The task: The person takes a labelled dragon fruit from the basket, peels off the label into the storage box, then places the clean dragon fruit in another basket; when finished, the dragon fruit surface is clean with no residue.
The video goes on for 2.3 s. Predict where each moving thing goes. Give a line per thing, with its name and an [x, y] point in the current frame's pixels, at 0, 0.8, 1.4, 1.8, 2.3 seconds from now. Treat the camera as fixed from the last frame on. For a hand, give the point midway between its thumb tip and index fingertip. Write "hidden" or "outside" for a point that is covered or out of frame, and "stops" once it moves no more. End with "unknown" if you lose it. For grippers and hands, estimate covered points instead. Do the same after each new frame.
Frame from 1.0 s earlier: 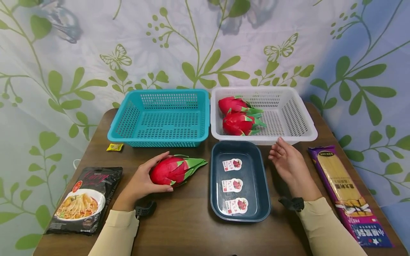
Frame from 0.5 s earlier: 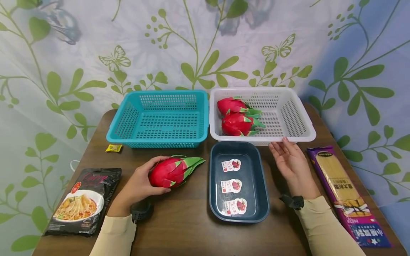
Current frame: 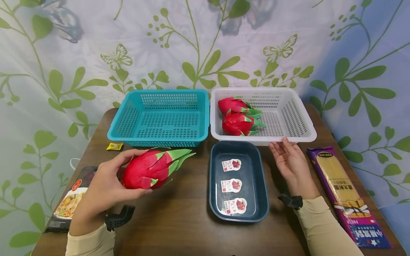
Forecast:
red dragon fruit with green tips: [150, 169] [271, 101] [271, 107] [278, 114] hidden
left hand: [152, 171] [272, 102] [278, 109] [283, 117] unknown

